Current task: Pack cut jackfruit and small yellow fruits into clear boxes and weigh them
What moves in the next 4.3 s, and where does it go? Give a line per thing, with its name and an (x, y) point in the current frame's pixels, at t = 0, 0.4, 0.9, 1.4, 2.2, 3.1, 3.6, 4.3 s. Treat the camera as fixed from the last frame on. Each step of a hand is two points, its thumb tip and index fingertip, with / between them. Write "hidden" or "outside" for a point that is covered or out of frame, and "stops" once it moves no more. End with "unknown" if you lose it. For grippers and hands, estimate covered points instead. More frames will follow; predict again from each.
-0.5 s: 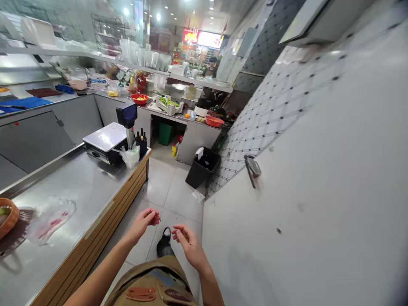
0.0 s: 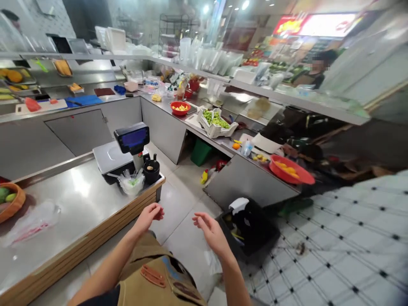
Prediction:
left hand: (162, 204)/(161, 209) (201, 165)/(199, 173) (187, 133)/(187, 132) (150, 126)/(150, 130) (91, 108)/(94, 115) (3, 66)/outside (17, 74)/outside (15, 71)/(2, 70)
right hand: (197, 215)/(192, 215) (219, 181)/(219, 188) (208, 133)/(210, 134) (165, 119)/(165, 119) (97, 112)/(99, 114) (61, 94)/(65, 100) (62, 96)/(67, 103) (69, 93)/(75, 99)

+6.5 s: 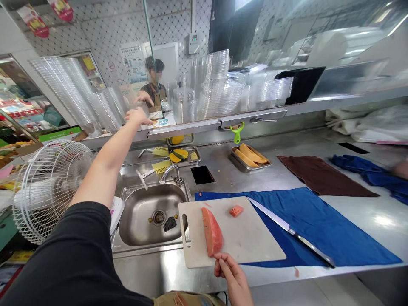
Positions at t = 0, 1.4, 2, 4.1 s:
clear plastic clamshell box: hidden (189, 106) (195, 109) (282, 138)
right hand: (219, 255)/(213, 258) (260, 238)/(252, 241) (269, 243)/(261, 248) outside

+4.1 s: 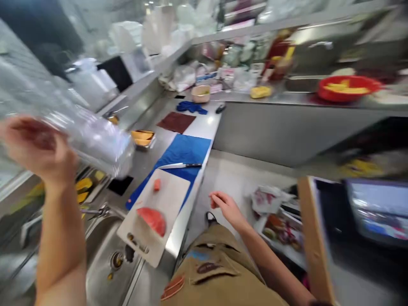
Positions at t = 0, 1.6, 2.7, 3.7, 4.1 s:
clear plastic clamshell box: (89, 140) (292, 148) (338, 151) (326, 155) (327, 153)
yellow jackfruit piece: hidden hidden hidden (351, 153) (330, 153)
left hand: (97, 137)/(79, 127) (289, 140)/(280, 143) (325, 141)/(335, 151) (312, 147)/(319, 153) (315, 145)/(321, 150)
right hand: (208, 195)/(209, 201) (305, 155)/(303, 158) (349, 180)/(340, 178) (358, 148)/(346, 154) (330, 152)/(324, 153)

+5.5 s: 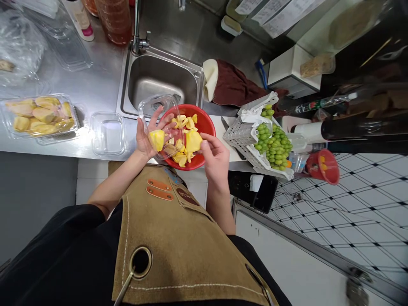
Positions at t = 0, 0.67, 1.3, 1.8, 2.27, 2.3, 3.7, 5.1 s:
clear plastic clamshell box: (161, 128) (149, 122) (141, 121) (148, 119) (148, 118) (148, 118) (142, 109) (226, 218)
yellow jackfruit piece: (156, 139) (147, 136) (139, 134) (142, 133) (141, 132) (141, 132) (138, 122) (204, 203)
yellow jackfruit piece: (193, 141) (160, 134) (152, 132) (154, 130) hidden hidden (148, 120) (208, 210)
yellow jackfruit piece: hidden hidden hidden (186, 120) (137, 111) (137, 111) (132, 101) (214, 194)
yellow jackfruit piece: hidden hidden hidden hidden hidden hidden (179, 105) (219, 201)
left hand: (137, 109)/(161, 106) (121, 107)/(152, 100) (115, 102)/(142, 95) (122, 101)/(150, 98) (126, 103)/(144, 102) (125, 103)/(144, 101) (115, 94)/(144, 85) (218, 186)/(228, 196)
right hand: (200, 139)/(196, 134) (183, 137)/(177, 127) (181, 129)/(186, 124) (186, 127)/(191, 113) (141, 121)/(129, 113) (139, 122)/(128, 114) (184, 108)/(184, 94) (189, 212)/(225, 219)

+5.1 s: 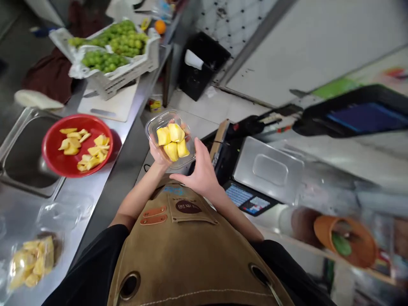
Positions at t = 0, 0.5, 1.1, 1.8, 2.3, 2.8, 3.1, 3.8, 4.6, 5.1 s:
clear plastic clamshell box: (170, 140) (276, 164) (299, 170) outside hidden hidden hidden (367, 203) stops
yellow jackfruit piece: (171, 151) (272, 172) (290, 175) hidden hidden hidden hidden hidden hidden (323, 201)
yellow jackfruit piece: (182, 149) (236, 163) (299, 180) hidden hidden hidden hidden hidden hidden (338, 209)
yellow jackfruit piece: (164, 136) (274, 162) (294, 165) hidden hidden hidden hidden hidden hidden (331, 189)
yellow jackfruit piece: (176, 133) (287, 166) (307, 171) hidden hidden hidden hidden hidden hidden (349, 197)
thin yellow jackfruit piece: hidden hidden hidden hidden hidden hidden hidden (208, 106) (355, 186) (350, 186)
left hand: (152, 130)/(175, 119) (245, 169)/(242, 166) (242, 176)/(237, 172) (238, 157)/(236, 158) (183, 160)/(188, 161) (165, 149)/(172, 149) (156, 138)/(163, 138) (173, 127)/(176, 129) (240, 181)/(233, 178) (252, 193)/(244, 189)
right hand: (169, 174)/(193, 136) (263, 175)/(298, 171) (288, 183)/(333, 187) (387, 188)/outside (190, 130)/(188, 125) (177, 110)/(175, 108) (173, 112)/(175, 109) (206, 109)/(212, 106) (363, 193)/(356, 183) (386, 214)/(386, 205)

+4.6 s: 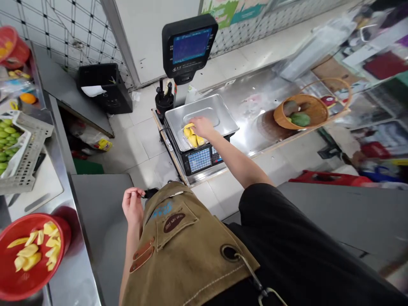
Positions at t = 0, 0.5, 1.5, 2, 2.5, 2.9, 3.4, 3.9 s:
clear plastic clamshell box: (194, 133) (194, 133) (111, 210) (28, 285) outside outside outside outside
yellow jackfruit piece: hidden (193, 144) (126, 207) (68, 263) outside outside outside outside
yellow jackfruit piece: hidden (199, 141) (127, 203) (59, 262) outside outside outside outside
yellow jackfruit piece: hidden (187, 136) (113, 205) (48, 267) outside outside outside outside
yellow jackfruit piece: hidden (194, 133) (115, 200) (39, 265) outside outside outside outside
thin yellow jackfruit piece: (189, 127) (188, 128) (107, 198) (33, 261) outside outside outside outside
left hand: (135, 191)/(136, 191) (149, 190)/(150, 189) (125, 215)/(134, 210) outside/(46, 256) outside outside outside outside
right hand: (193, 127)/(188, 125) (206, 128)/(203, 124) unknown

